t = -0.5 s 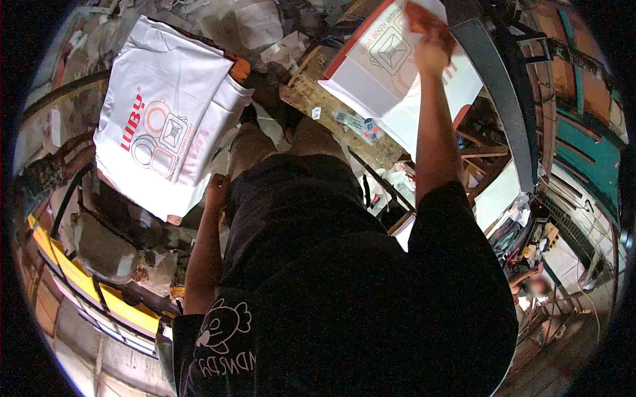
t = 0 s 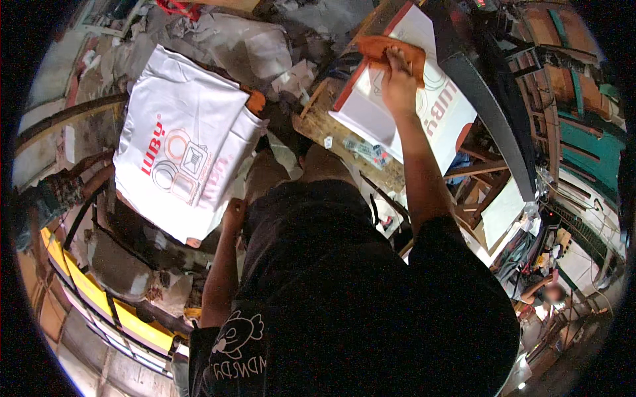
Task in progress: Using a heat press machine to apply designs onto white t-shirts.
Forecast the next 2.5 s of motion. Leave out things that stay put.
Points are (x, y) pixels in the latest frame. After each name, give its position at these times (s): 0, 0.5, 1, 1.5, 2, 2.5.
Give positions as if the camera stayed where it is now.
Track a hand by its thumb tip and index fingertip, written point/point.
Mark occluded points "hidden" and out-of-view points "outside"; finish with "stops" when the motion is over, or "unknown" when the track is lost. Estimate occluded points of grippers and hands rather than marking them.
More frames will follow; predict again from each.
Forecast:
orange wiping cloth: (393, 57) (366, 88) (418, 122) (425, 118) (393, 116) (403, 93)
left hand: (244, 201)/(240, 202) (244, 194)/(240, 194) (244, 180)/(239, 181) (246, 176)/(242, 175) (246, 187)/(242, 185) (250, 188)/(246, 189)
right hand: (389, 59)/(397, 41) (364, 105)/(365, 80) (401, 133)/(411, 118) (413, 127)/(422, 113) (394, 129)/(397, 118) (406, 102)/(415, 87)

